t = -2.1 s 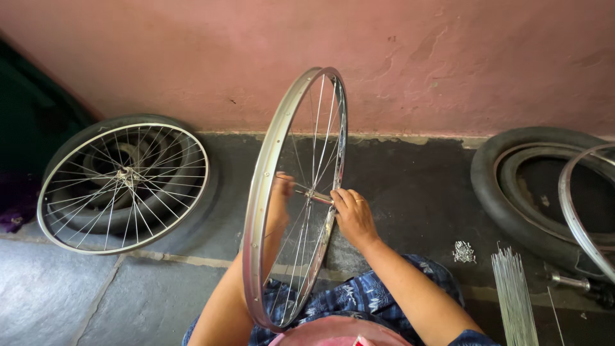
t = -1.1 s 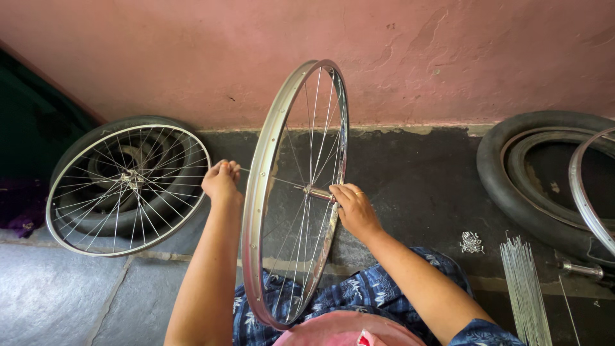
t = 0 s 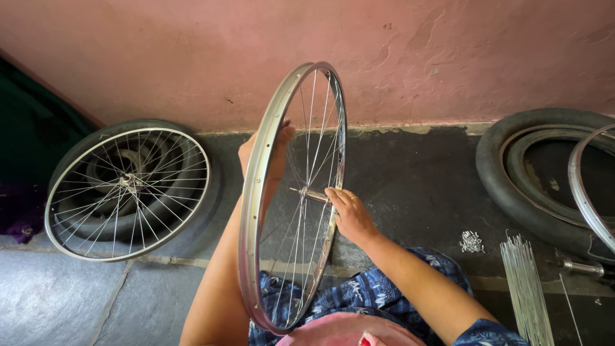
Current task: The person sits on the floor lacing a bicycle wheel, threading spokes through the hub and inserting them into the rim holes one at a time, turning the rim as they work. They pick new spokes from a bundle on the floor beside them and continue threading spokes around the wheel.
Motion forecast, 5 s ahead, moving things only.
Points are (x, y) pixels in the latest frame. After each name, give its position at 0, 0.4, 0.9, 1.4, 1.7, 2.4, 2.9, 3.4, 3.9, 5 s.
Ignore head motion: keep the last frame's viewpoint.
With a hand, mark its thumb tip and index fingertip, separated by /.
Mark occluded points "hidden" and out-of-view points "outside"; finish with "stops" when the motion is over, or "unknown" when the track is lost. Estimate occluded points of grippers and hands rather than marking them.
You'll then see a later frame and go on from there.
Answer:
partly laced silver bicycle wheel: (298, 195) (296, 195) (294, 192) (296, 190) (295, 190) (285, 185) (279, 183) (279, 184) (276, 186) (306, 182)
left hand: (287, 129)/(283, 124) (266, 135)/(278, 132) (229, 242)/(259, 225) (260, 279)/(252, 251) (271, 304)/(257, 278) (240, 277)/(246, 262) (225, 264)/(233, 246) (227, 256)/(234, 240) (229, 257)/(235, 241) (317, 233)/(317, 225)
right hand: (336, 214)/(327, 189) (337, 213)/(328, 188) (318, 208)/(320, 195) (318, 213)/(315, 206) (317, 228)/(311, 221) (391, 239)/(388, 224) (450, 250)/(461, 249) (452, 249)/(461, 250) (453, 249)/(461, 249) (438, 250)/(437, 243)

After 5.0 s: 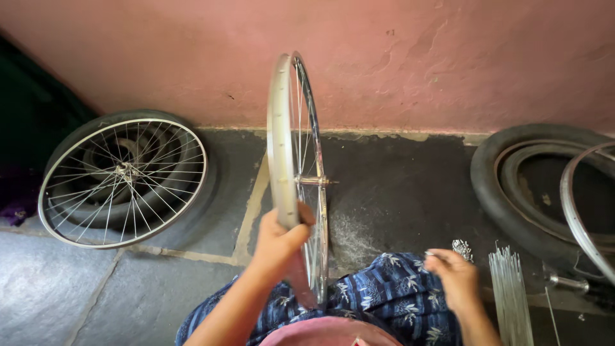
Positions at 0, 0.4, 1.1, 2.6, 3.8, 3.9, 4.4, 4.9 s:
partly laced silver bicycle wheel: (300, 181) (316, 182) (324, 183) (318, 187) stops
small silver spoke nipple: (428, 254) hidden hidden (365, 220) (359, 224) (359, 225) (364, 231) (362, 230)
left hand: (307, 232)/(308, 225) (364, 231)/(359, 224) (360, 234)/(363, 234) (356, 222)/(362, 219) (359, 225)/(365, 219) (358, 226)/(364, 218) (357, 227)/(365, 227) (354, 227)/(362, 226)
right hand: (428, 258)/(428, 250) (354, 307)/(353, 301) (357, 308)/(356, 302) (367, 231)/(363, 220) (368, 239)/(360, 227) (368, 241)/(359, 228) (364, 284)/(386, 259) (360, 286)/(379, 264)

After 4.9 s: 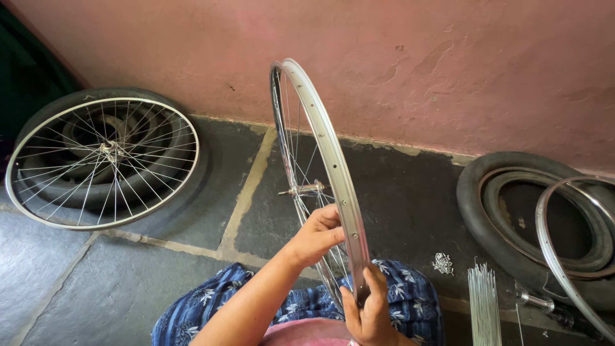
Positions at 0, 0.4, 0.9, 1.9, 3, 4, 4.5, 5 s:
partly laced silver bicycle wheel: (315, 187) (316, 188) (315, 187) (316, 188) (316, 187) (315, 186) (316, 187) (271, 182)
left hand: (349, 231)/(356, 231) (354, 229)/(359, 235) (353, 228)/(359, 235) (354, 232)/(357, 226) (352, 228)/(359, 224) (338, 197)/(346, 196) (337, 191)/(347, 192) (261, 223)/(245, 180)
right hand: (346, 290)/(368, 270) (345, 289)/(365, 270) (345, 288)/(362, 269) (345, 289)/(361, 270) (344, 287)/(359, 268) (344, 288)/(358, 269) (344, 286)/(361, 265) (295, 319)/(300, 281)

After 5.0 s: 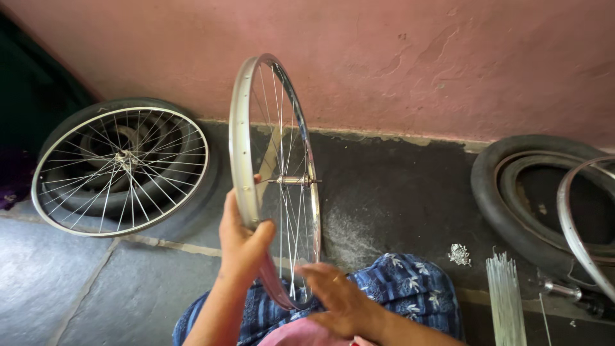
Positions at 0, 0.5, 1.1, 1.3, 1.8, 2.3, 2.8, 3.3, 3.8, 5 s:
partly laced silver bicycle wheel: (279, 181) (290, 175) (281, 177) (270, 182) (270, 183) (282, 187) (268, 189) (274, 187) (277, 189) (300, 185)
thin steel spoke: hidden hidden hidden hidden (515, 307) (443, 225) (370, 200) (374, 208) (359, 204) (337, 186)
left hand: (271, 222)/(253, 181) (259, 282)/(249, 251) (245, 274)/(228, 234) (229, 295)/(210, 250) (220, 299)/(199, 252) (217, 289)/(207, 240) (193, 291)/(179, 245) (195, 288)/(184, 237) (205, 289)/(189, 245) (292, 184)/(294, 181)
right hand: (310, 316)/(312, 278) (475, 297)/(507, 285) (520, 330)/(522, 340) (525, 335)/(523, 342) (518, 328)/(521, 334) (441, 262)/(438, 249) (388, 205)/(378, 197) (395, 210)/(384, 208) (382, 208)/(373, 205) (326, 191)/(344, 172)

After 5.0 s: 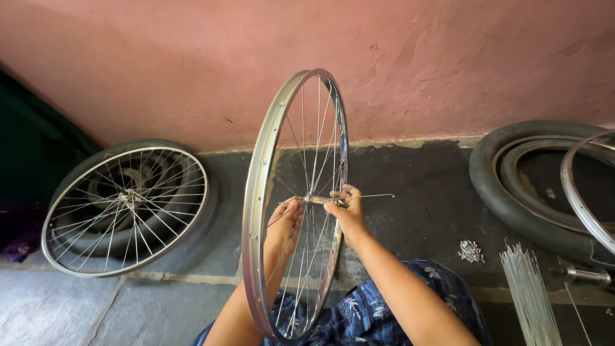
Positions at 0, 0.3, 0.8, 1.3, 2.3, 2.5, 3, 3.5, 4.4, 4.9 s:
partly laced silver bicycle wheel: (300, 202) (296, 203) (297, 202) (300, 200) (301, 198) (292, 200) (293, 197) (284, 195) (295, 198) (315, 199)
thin steel spoke: (336, 198) (260, 207) (255, 205) (271, 193) hidden hidden hidden hidden hidden hidden
small silver spoke nipple: hidden hidden hidden hidden hidden hidden hidden hidden (473, 270) outside
left hand: (291, 202)/(293, 198) (227, 207)/(234, 206) (220, 204)/(222, 205) (269, 184)/(245, 189) (255, 254)/(267, 246) (254, 285)/(264, 260) (260, 295)/(262, 261) (247, 299)/(247, 262) (279, 301)/(280, 264) (349, 285)/(340, 247)
right hand: (326, 205)/(342, 184) (322, 206)/(339, 186) (323, 205)/(333, 189) (319, 204)/(326, 192) (323, 203)/(331, 192) (317, 204)/(325, 192) (441, 238)/(444, 225) (471, 264)/(474, 259) (475, 261)/(477, 255) outside

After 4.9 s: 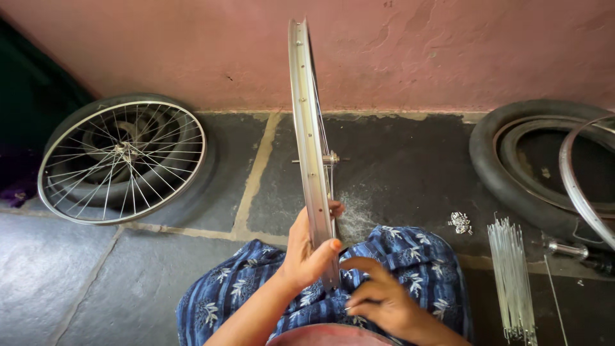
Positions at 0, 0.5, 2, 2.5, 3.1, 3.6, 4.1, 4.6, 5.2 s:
small silver spoke nipple: (348, 309) hidden (397, 242) (363, 212) (364, 214) (360, 214) (356, 218) (353, 222) (350, 222)
left hand: (342, 242)/(336, 207) (347, 264)/(348, 236) (358, 221)/(359, 217) (360, 218)/(363, 212) (360, 217)/(363, 214) (358, 217)/(360, 213) (354, 214)/(360, 214) (351, 217)/(356, 221) (344, 214)/(350, 215)
right hand: (354, 309)/(356, 301) (338, 312)/(334, 302) (404, 249)/(404, 239) (368, 225)/(362, 212) (365, 222)/(365, 216) (362, 228)/(360, 218) (359, 235)/(357, 223) (354, 272)/(374, 247) (345, 272)/(362, 248)

